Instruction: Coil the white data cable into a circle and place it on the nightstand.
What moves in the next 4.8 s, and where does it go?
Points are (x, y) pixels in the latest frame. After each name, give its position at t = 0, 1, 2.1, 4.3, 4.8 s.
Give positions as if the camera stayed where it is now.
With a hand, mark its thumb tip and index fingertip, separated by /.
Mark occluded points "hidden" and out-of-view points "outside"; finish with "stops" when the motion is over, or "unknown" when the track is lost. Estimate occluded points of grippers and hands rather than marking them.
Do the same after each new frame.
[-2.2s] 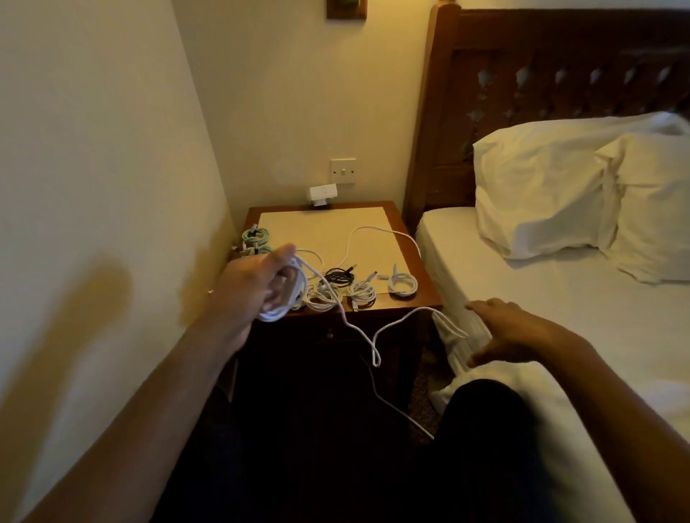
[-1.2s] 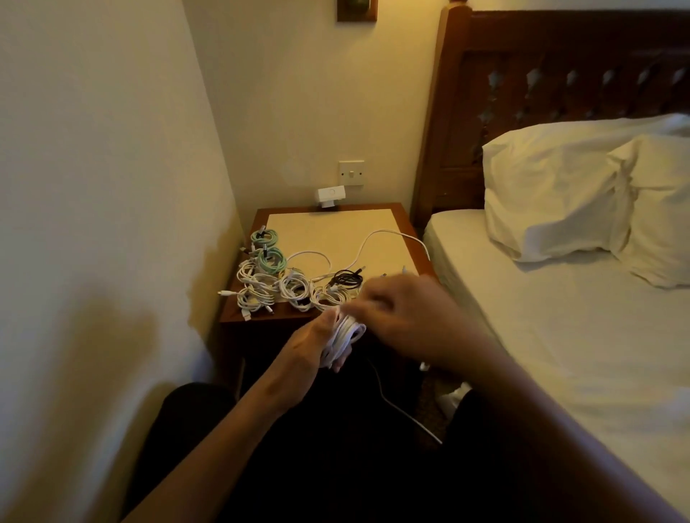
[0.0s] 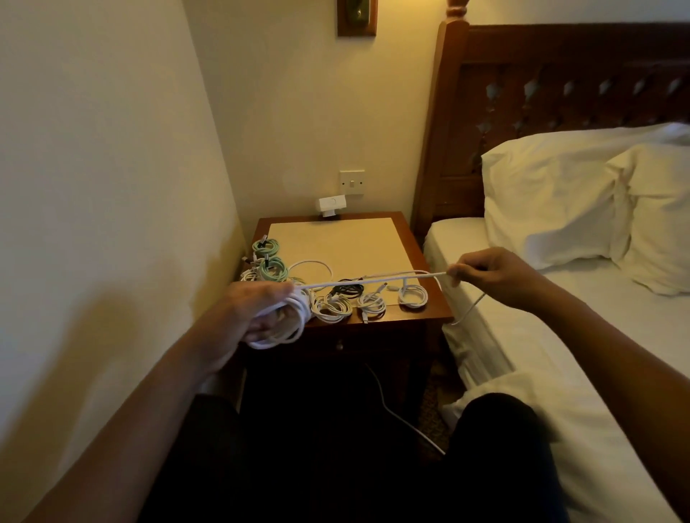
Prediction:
long white data cable: (282, 317) (331, 307) (327, 273) (334, 359) (327, 363)
small coiled white cable: (413, 295) hidden hidden hidden (384, 323)
left hand: (298, 287)/(294, 320) (345, 278)/(347, 306) (333, 247)/(344, 266) (349, 353)/(338, 369) (338, 350)/(331, 370)
right hand: (444, 267)/(446, 284) (343, 293)/(341, 295) (357, 332)/(347, 276) (393, 419)/(395, 418) (382, 334)/(381, 331)

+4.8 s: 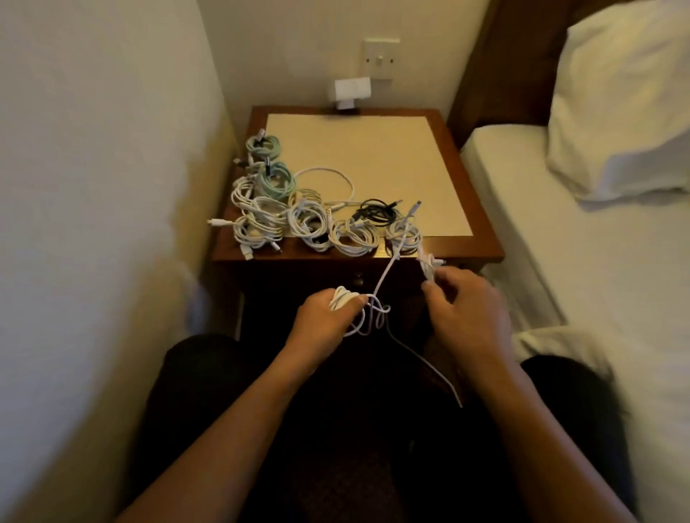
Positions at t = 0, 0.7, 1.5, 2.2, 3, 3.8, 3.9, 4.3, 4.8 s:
long white data cable: (350, 308) (354, 297) (358, 301) (383, 250) (258, 212) (324, 362) (317, 365) (376, 276) (354, 253)
small coiled white cable: (429, 265) (320, 218) stops
left hand: (365, 294)/(355, 317) (363, 278)/(350, 302) (373, 279)/(364, 300) (422, 200)/(409, 251) (327, 186)/(292, 230) (376, 319)/(340, 371) (367, 334)/(343, 377) (382, 238)/(400, 262) (312, 190)/(385, 225)
right hand: (427, 280)/(423, 275) (348, 200)/(342, 194) (477, 163)/(481, 162) (426, 292)/(392, 290) (453, 271)/(450, 306) (449, 248)/(435, 264) (453, 251)/(440, 261) (357, 359)/(370, 379) (391, 320)/(369, 325)

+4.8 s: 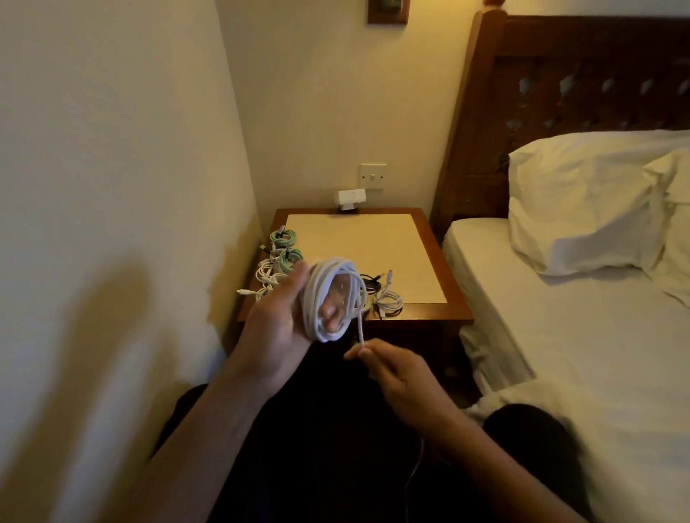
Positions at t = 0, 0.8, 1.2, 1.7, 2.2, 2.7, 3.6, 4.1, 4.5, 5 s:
long white data cable: (334, 300) (230, 281) (341, 318) (332, 303) (322, 295) (337, 369) (341, 350) (354, 377) (362, 410) (365, 412)
left hand: (306, 259)/(350, 280) (205, 240)/(220, 264) (348, 277)/(364, 313) (337, 279)/(354, 300) (297, 256)/(346, 272) (348, 345)/(356, 363) (354, 329)/(360, 323) (352, 383)/(366, 373) (364, 404)/(388, 385) (370, 395)/(372, 378)
right hand: (364, 352)/(348, 357) (437, 324)/(434, 340) (388, 367)/(386, 312) (297, 406)/(311, 414) (365, 373)/(352, 384) (376, 321)/(367, 327) (345, 358)/(338, 361) (373, 351)/(380, 324) (365, 380)/(355, 366) (365, 388)/(367, 380)

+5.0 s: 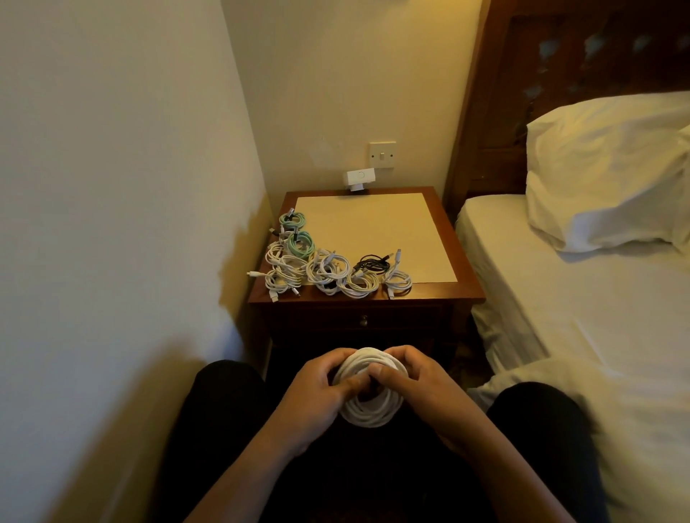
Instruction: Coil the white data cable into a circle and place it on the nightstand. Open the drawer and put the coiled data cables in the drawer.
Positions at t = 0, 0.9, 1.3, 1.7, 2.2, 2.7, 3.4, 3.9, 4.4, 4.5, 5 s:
long white data cable: (370, 387) (309, 349) (273, 337) (252, 332) (252, 319) (333, 349) (343, 355) (358, 325) (358, 327) (356, 323) (343, 330)
wooden nightstand drawer: (364, 318) (364, 318) (360, 320) (361, 341) (365, 351) (369, 359) (369, 359) (364, 363) (371, 430) (371, 440) (366, 440)
left hand: (374, 371)/(377, 355) (304, 344)/(305, 335) (268, 333)/(267, 327) (246, 327)/(246, 327) (247, 313)/(246, 313) (332, 338)/(330, 322) (318, 322)/(322, 324) (329, 409)/(328, 402) (319, 483)/(326, 490) (313, 440)/(321, 437) (327, 337)/(314, 304)
right hand: (368, 364)/(372, 357) (357, 327)/(363, 344) (359, 320)/(358, 341) (350, 398)/(362, 414) (359, 401)/(358, 379) (342, 322)/(329, 321) (359, 345)/(347, 345) (356, 331)/(355, 315) (362, 327)/(357, 313) (362, 322)/(356, 311) (353, 332)/(346, 314)

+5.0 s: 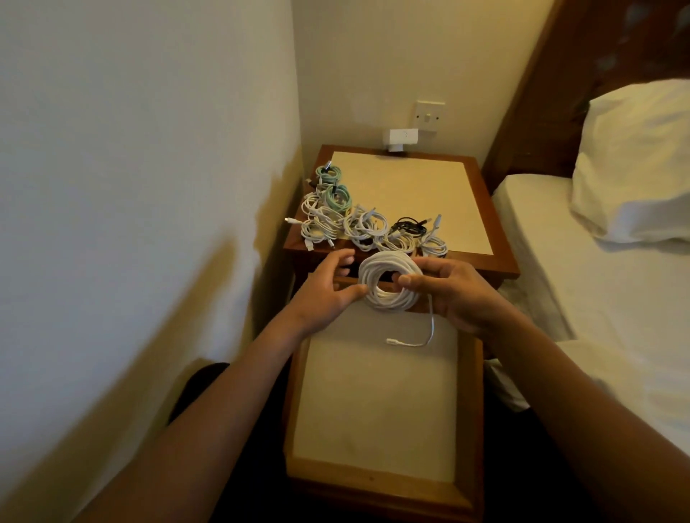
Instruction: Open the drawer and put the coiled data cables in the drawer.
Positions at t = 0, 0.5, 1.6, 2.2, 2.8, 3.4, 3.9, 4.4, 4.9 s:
long white data cable: (390, 280) (377, 275) (381, 298) (379, 310) (380, 316) (388, 282) (474, 218) (479, 232) (480, 233)
left hand: (369, 287)/(357, 254) (376, 263)/(375, 261) (379, 276)/(379, 272) (375, 307)/(387, 295) (381, 298)/(385, 284) (387, 269)/(384, 255) (362, 266)/(361, 262) (320, 321)/(303, 298) (314, 347)/(298, 327)
right hand: (403, 282)/(391, 266) (401, 264)/(392, 266) (372, 279)/(368, 284) (398, 274)/(384, 266) (379, 308)/(377, 303) (393, 278)/(386, 275) (478, 215)/(481, 220) (503, 225)/(498, 241) (475, 369)/(492, 358)

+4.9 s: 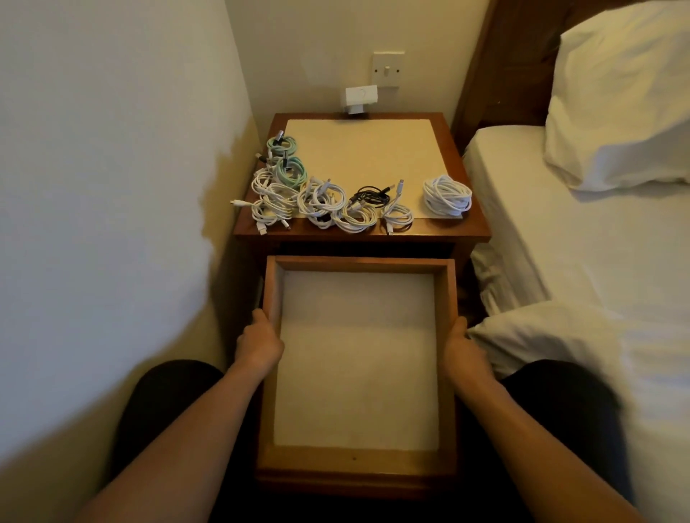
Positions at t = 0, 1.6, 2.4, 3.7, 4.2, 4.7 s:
wooden nightstand drawer: (358, 364) (363, 354) (361, 340) (375, 335) (362, 331) (363, 304)
left hand: (280, 336)/(262, 318) (280, 292)/(259, 287) (349, 474)/(346, 446) (383, 467)/(380, 438) (343, 443)/(352, 414) (364, 389)/(364, 364)
right hand: (449, 341)/(467, 327) (456, 336)/(470, 323) (465, 321)/(473, 321) (473, 315)/(478, 307) (458, 318)/(465, 307) (452, 287)/(458, 292)

